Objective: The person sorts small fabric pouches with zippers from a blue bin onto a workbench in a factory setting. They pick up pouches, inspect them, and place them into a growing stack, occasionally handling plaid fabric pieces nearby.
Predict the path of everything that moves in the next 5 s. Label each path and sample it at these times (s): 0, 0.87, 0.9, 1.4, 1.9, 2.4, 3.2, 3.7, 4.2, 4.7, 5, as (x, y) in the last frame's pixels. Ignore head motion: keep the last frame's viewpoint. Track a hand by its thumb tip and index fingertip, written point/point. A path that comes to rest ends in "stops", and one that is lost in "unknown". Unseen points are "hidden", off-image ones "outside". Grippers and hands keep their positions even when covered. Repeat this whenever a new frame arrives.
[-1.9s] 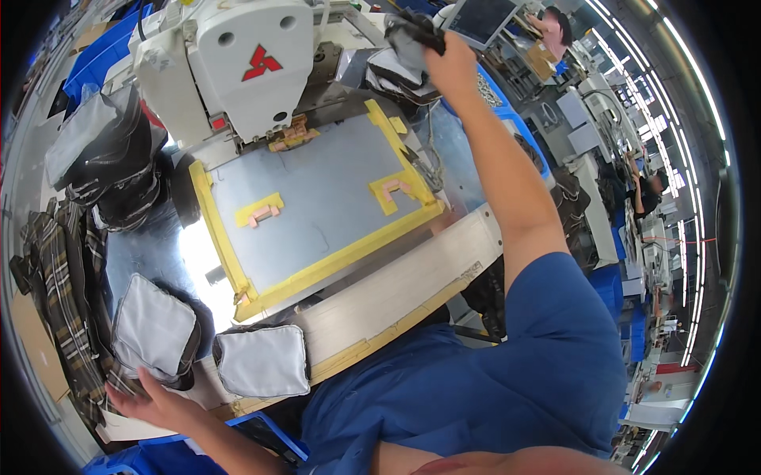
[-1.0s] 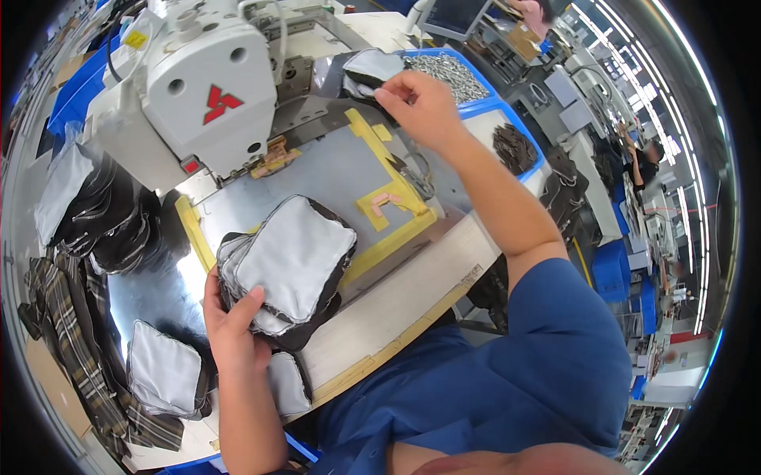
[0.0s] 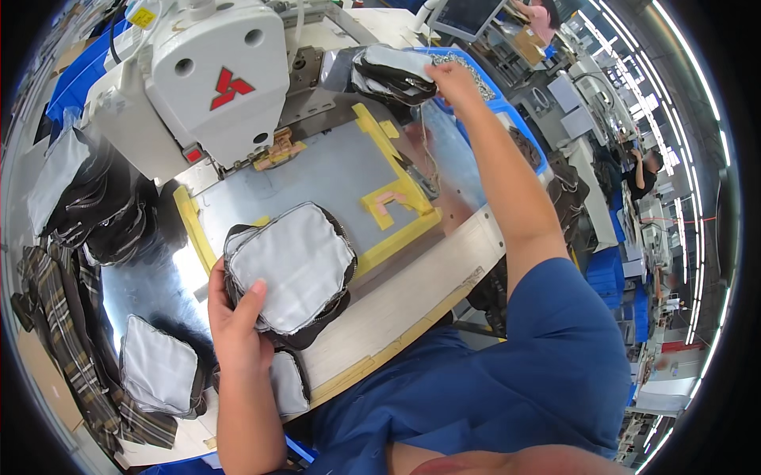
stack of black zippered pouches with gray lining: (289, 273) (300, 266) (299, 265) (305, 267) (302, 266) (298, 248) (284, 244) (274, 261) (286, 258) stops
small bunch of gray-lined black pouches: (396, 70) (389, 73) (389, 73) (389, 73) (389, 73) (389, 73) (389, 73) (389, 73) (385, 70) (397, 52) (408, 40)
left hand: (261, 283)/(239, 251) (247, 283)/(229, 242) (248, 282)/(230, 242) (256, 286)/(242, 241) (235, 288)/(234, 237) (256, 294)/(226, 249) (262, 290)/(231, 251) (272, 297)/(231, 250) (275, 285)/(244, 253) stops
right hand: (426, 66)/(434, 74) (331, 228)/(322, 205) (333, 230)/(326, 207) (354, 232)/(346, 219) (354, 234)/(353, 219) (364, 231)/(339, 193) (336, 210)/(323, 210) (319, 238)/(310, 220) (400, 90)/(399, 65) (411, 69)/(412, 54) (425, 54)/(428, 40)

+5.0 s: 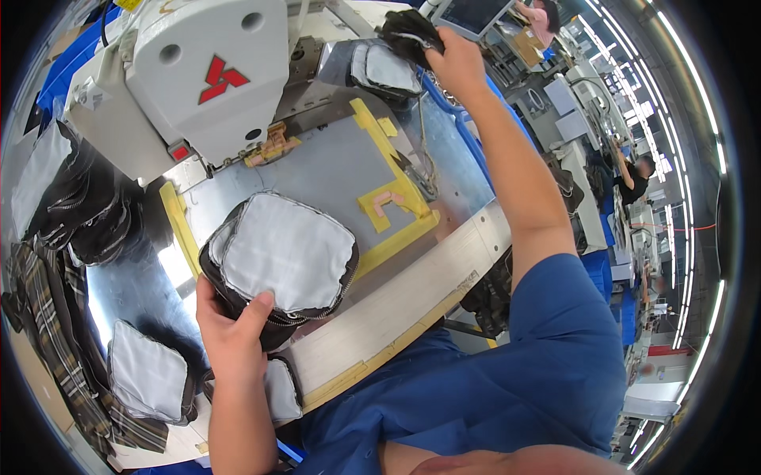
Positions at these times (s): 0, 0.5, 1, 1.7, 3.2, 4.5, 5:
small bunch of gray-lined black pouches: (411, 36) (387, 63) (398, 66) stops
left hand: (268, 295)/(234, 257) (269, 294)/(237, 257) (267, 297)/(231, 256) (266, 297)/(231, 256) (278, 300)/(249, 255) (277, 306)/(238, 255) (269, 315)/(233, 253)
right hand: (429, 51)/(433, 37) (395, 81)/(394, 54) (350, 117)/(370, 87) (365, 117)/(393, 79) (346, 268)/(349, 254) (319, 283)/(317, 238) (308, 321)/(312, 227)

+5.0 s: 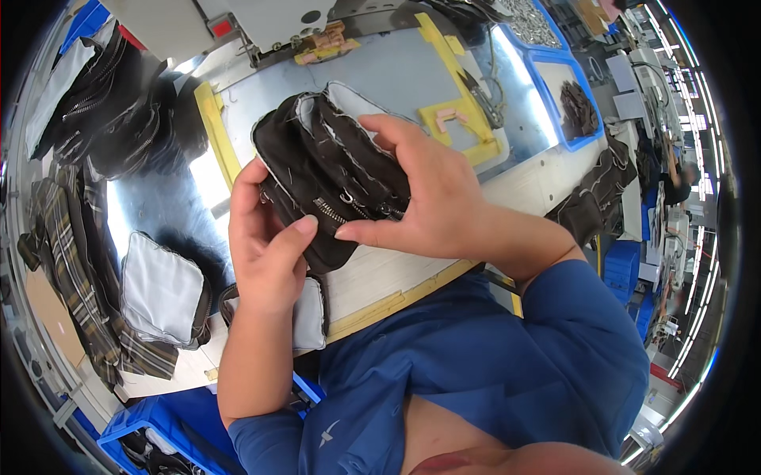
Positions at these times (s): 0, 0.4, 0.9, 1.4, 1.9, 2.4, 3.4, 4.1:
stack of black zippered pouches with gray lining: (329, 170) (332, 166) outside hidden hidden hidden hidden hidden
stack of gray-lined zippered pouches: (165, 290) (165, 290) (165, 290) (165, 290) (179, 251) (182, 294) (182, 320) (191, 188)
gray-lined zippered pouch: (303, 312) (303, 312) (303, 312) (303, 312) (301, 342) (182, 240) (220, 269) (205, 155)
left hand: (306, 221)/(272, 150) (279, 244)/(267, 145) (329, 232)/(302, 157) (176, 318)/(158, 310) (184, 308)/(149, 329) (205, 333)/(183, 312) (236, 364)/(180, 336) (240, 458)/(242, 451)
right hand: (351, 234)/(370, 123) (362, 227)/(358, 135) outside (397, 68)/(378, 33) (285, 328)/(273, 306) (191, 266)/(188, 231) (222, 314)/(191, 267) (246, 174)/(227, 183)

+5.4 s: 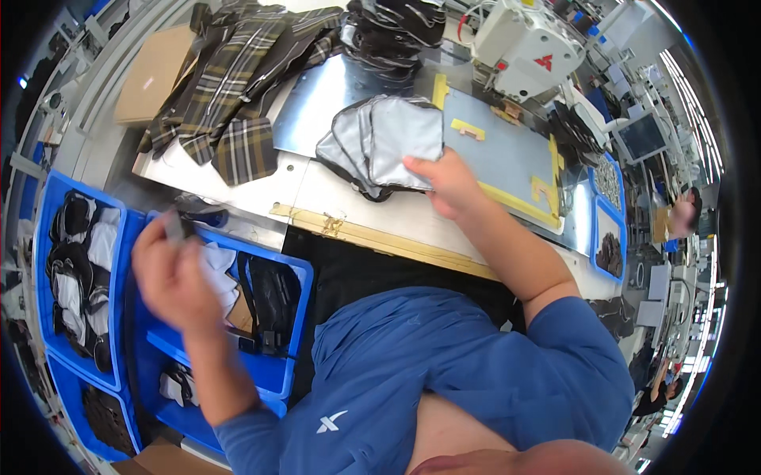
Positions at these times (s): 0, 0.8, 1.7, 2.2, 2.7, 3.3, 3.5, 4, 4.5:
stack of gray-lined zippered pouches: (372, 146) (449, 148) (570, 133) hidden hidden hidden hidden hidden hidden
black pouch with silver zipper: (176, 220) (449, 151) hidden hidden hidden hidden hidden hidden hidden
bunch of gray pouches with black zippered edges: (178, 384) (178, 384) (178, 384) (178, 384) (179, 395) (173, 392) (182, 400) (93, 352) (420, 167)
left hand: (194, 247)/(190, 240) (426, 161)/(417, 166) (331, 206)/(322, 190) (184, 402)/(189, 410) (228, 389)/(206, 402) (216, 394)/(213, 395) (214, 402)/(213, 404) (120, 357)/(120, 338) (368, 169)/(391, 149)
right hand: (406, 157)/(404, 140) (473, 161)/(455, 152) (596, 133)/(594, 134) unknown

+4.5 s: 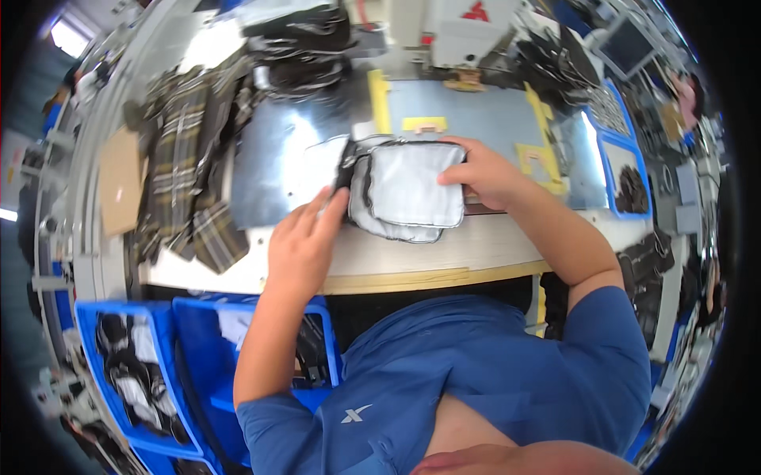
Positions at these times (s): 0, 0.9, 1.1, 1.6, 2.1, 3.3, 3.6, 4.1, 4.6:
bunch of gray pouches with black zippered edges: (386, 186) (414, 181) (423, 181) (415, 185) (409, 193) (402, 178) (410, 199) (355, 175) (565, 66)
left hand: (327, 220)/(340, 193) (386, 240)/(370, 231) (391, 239)/(383, 245) (404, 240)/(403, 258) (405, 256)/(395, 272) (374, 215)/(384, 231) (394, 242)/(400, 241) (316, 220)/(311, 215) (412, 182)/(407, 157)
right hand: (437, 169)/(429, 151) (474, 146)/(457, 118) (487, 154)/(460, 135) (458, 158)/(459, 139) (481, 138)/(459, 123) (437, 155)/(423, 133) (439, 180)/(425, 152) (355, 166)/(360, 142) (626, 79)/(613, 55)

